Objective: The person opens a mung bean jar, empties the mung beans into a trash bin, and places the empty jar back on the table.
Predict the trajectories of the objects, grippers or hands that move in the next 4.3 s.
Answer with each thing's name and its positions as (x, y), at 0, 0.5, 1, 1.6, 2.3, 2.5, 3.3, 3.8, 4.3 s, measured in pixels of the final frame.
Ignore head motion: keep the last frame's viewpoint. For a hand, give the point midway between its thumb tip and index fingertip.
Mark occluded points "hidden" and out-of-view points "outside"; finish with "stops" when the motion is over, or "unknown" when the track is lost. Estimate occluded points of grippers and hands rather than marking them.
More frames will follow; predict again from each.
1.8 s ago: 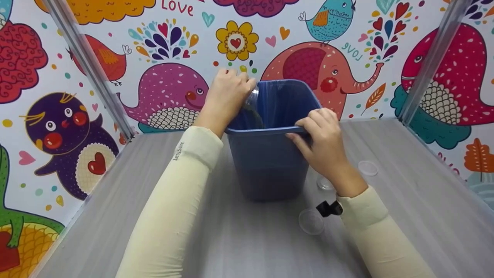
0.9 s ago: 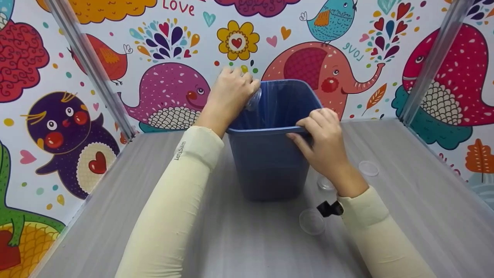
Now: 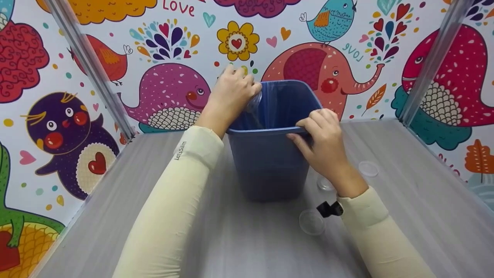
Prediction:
clear plastic jar: (240, 89) (240, 88) (239, 86) (241, 85) (240, 86) (238, 86) (235, 86) (226, 80) (206, 88)
left hand: (248, 95) (247, 94) (246, 94) (247, 92) (248, 89) (248, 88) (243, 86) (236, 80) (212, 83)

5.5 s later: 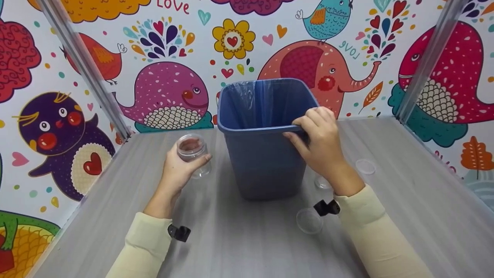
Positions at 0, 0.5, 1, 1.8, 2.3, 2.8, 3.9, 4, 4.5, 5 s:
clear plastic jar: (194, 155) (208, 169) (219, 179) (245, 198) (260, 210) (267, 213) stops
left hand: (203, 150) (217, 166) (230, 178) (256, 202) (270, 214) (276, 216) (272, 218) (269, 218) (241, 206) (206, 169)

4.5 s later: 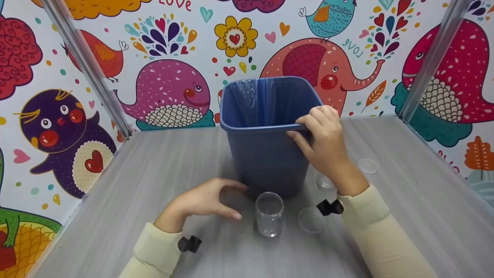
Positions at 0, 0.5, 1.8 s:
left hand: (242, 205) (208, 167) unknown

